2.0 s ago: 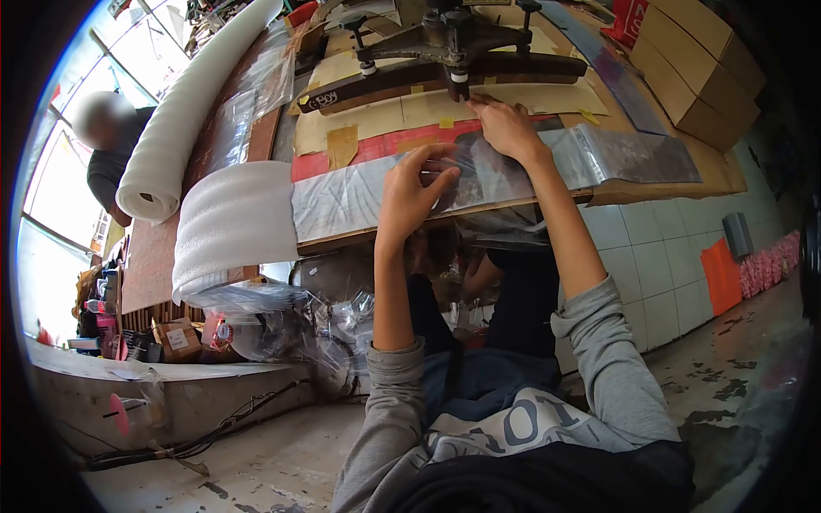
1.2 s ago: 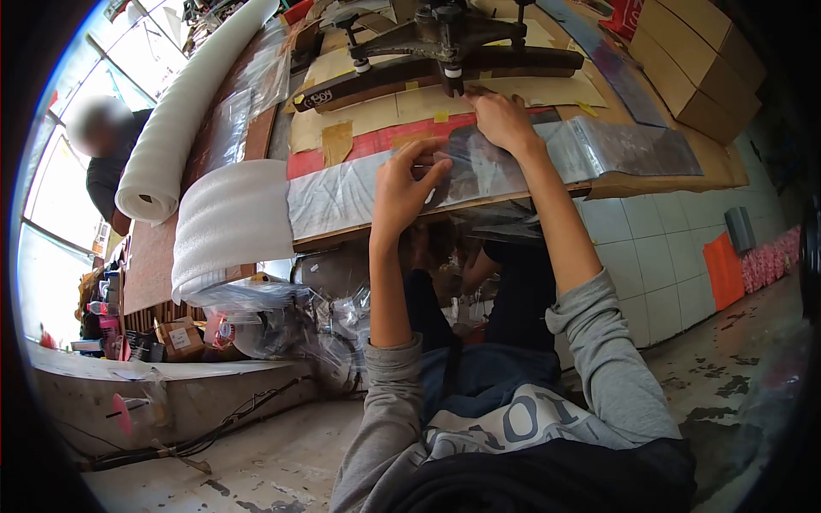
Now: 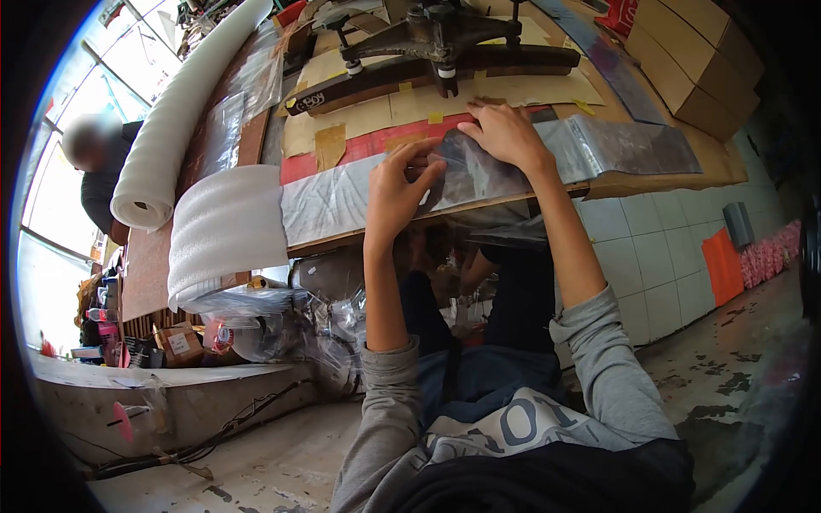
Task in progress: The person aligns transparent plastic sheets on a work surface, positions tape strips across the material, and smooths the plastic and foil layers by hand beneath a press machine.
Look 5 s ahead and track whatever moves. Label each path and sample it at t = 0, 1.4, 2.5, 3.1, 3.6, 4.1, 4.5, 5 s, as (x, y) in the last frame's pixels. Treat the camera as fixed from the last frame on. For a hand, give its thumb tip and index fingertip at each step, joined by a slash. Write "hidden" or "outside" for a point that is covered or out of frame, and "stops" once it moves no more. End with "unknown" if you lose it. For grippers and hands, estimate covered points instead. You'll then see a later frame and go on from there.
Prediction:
transparent plastic sheet: (482, 172) (479, 172) (469, 174) (468, 162) stops
left hand: (442, 166)/(436, 142) (429, 122)/(419, 113) (428, 112)/(414, 106) (430, 103)/(421, 102) (423, 94)/(412, 94) (420, 96)/(412, 94) (422, 97)/(414, 95) (420, 103)/(418, 100)
right hand: (462, 122)/(471, 109) (488, 115)/(492, 99) (492, 96)/(488, 97) (493, 93)/(486, 98) (495, 96)/(487, 94) (499, 90)/(492, 90) (498, 92)/(503, 90) (496, 99)/(489, 91)

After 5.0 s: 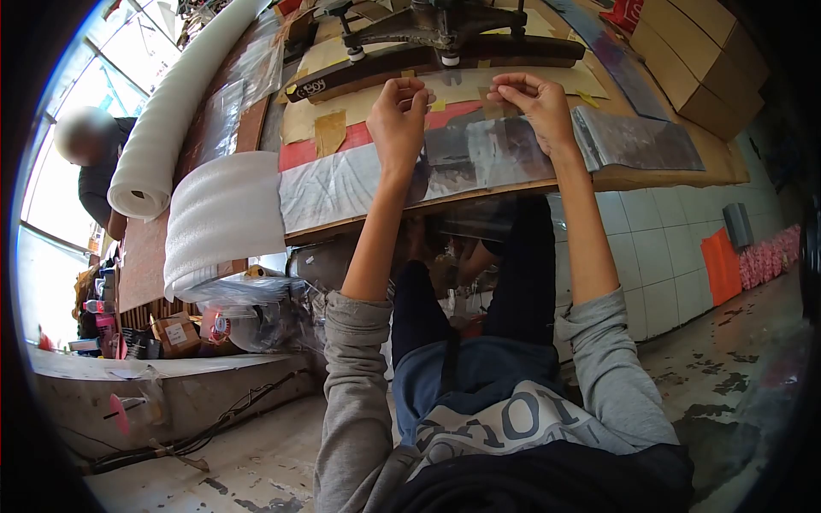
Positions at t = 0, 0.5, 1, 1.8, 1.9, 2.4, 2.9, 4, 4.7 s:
left hand: (422, 91)/(420, 87) (426, 101)/(427, 97) (418, 104)/(422, 97) (418, 104)/(424, 104) (418, 104)/(423, 104) (418, 100)/(419, 101) (423, 107)/(422, 103) (421, 101)/(424, 89) (414, 112)/(412, 97)
right hand: (500, 88)/(493, 81) (492, 100)/(483, 94) (502, 93)/(498, 86) (495, 97)/(491, 95) (497, 98)/(492, 96) (495, 101)/(491, 98) (492, 99)/(494, 96) (480, 93)/(482, 89) (479, 106)/(477, 84)

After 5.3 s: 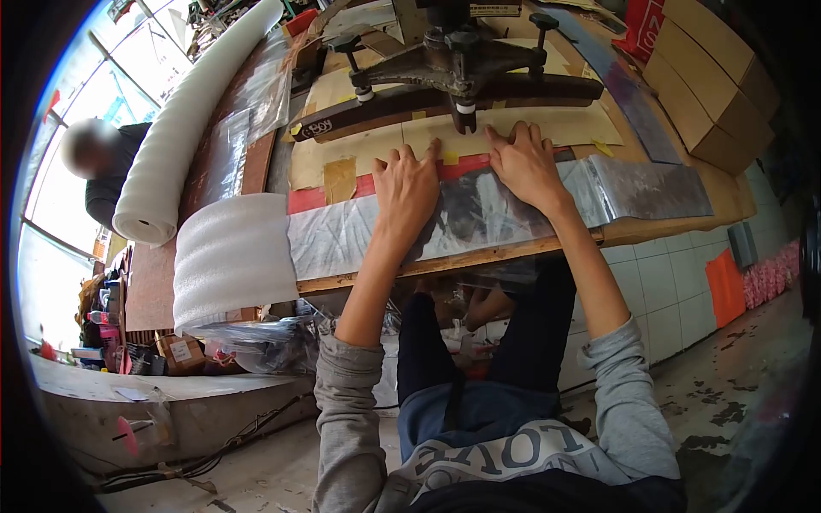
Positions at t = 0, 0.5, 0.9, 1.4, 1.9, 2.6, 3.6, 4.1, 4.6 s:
right hand: (493, 155)/(491, 131) (493, 155)/(492, 133) (497, 155)/(497, 139) (500, 149)/(498, 132) (498, 144)/(496, 130) stops

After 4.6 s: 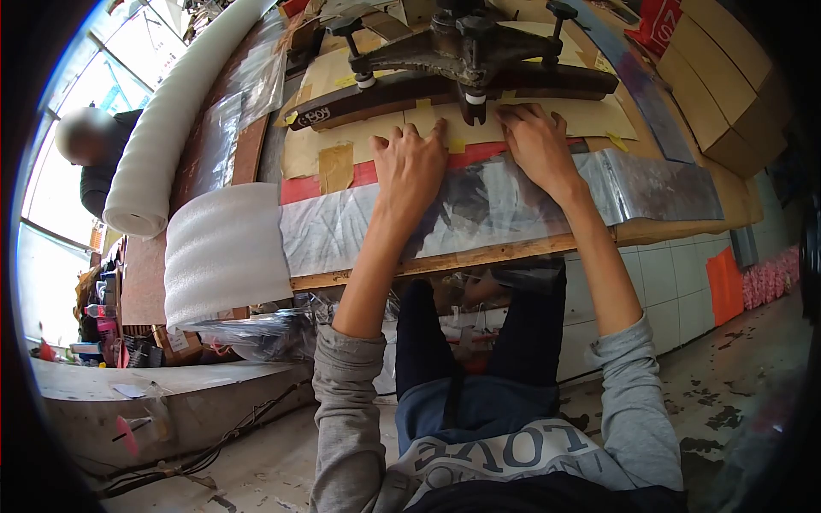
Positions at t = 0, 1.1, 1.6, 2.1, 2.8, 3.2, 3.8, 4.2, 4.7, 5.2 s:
right hand: (512, 130)/(501, 113) (516, 149)/(478, 123) (516, 147)/(482, 121) (526, 141)/(518, 107) (520, 139)/(508, 112) (519, 138)/(508, 112) (510, 136)/(505, 127) stops

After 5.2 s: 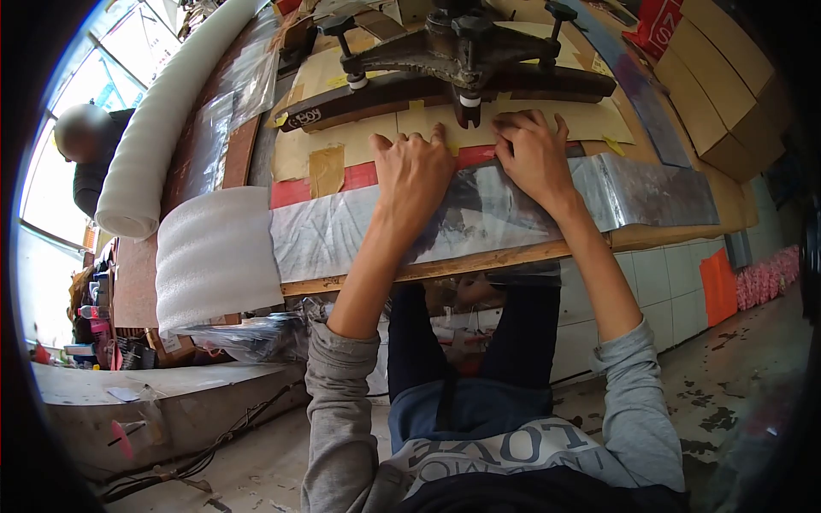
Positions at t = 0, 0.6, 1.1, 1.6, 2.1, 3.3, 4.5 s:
left hand: (439, 150)/(436, 129) (446, 147)/(439, 123) (456, 161)/(451, 146) (453, 165)/(450, 140) (459, 163)/(453, 136) (463, 163)/(455, 131) (469, 165)/(458, 126)
right hand: (504, 138)/(498, 129) (502, 140)/(498, 133) (509, 135)/(509, 117) (508, 138)/(507, 116) (510, 135)/(504, 112) (507, 135)/(501, 115) (505, 136)/(499, 117)

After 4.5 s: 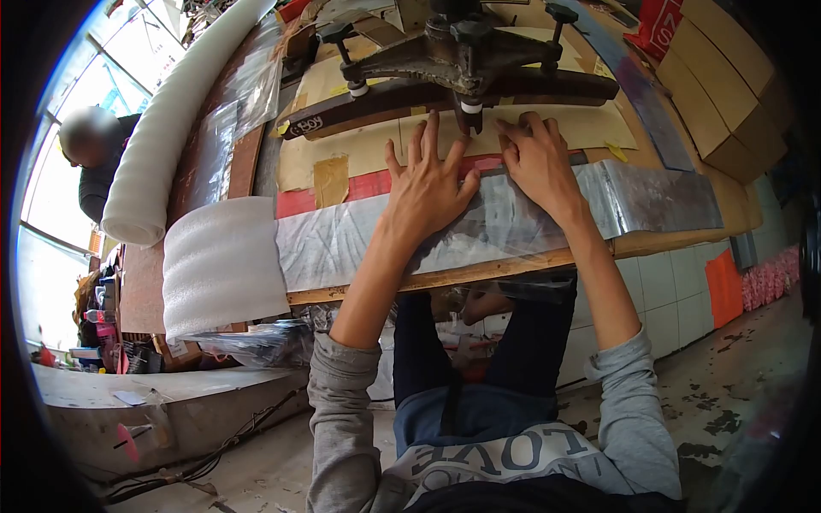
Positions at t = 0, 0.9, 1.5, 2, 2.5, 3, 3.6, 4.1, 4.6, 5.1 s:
left hand: (471, 173)/(460, 135) (473, 173)/(463, 137) (473, 172)/(452, 128) (472, 170)/(449, 133) (471, 170)/(448, 134) (464, 166)/(439, 131) (457, 164)/(435, 128) (458, 162)/(434, 130) (460, 158)/(435, 127) (458, 156)/(437, 120)

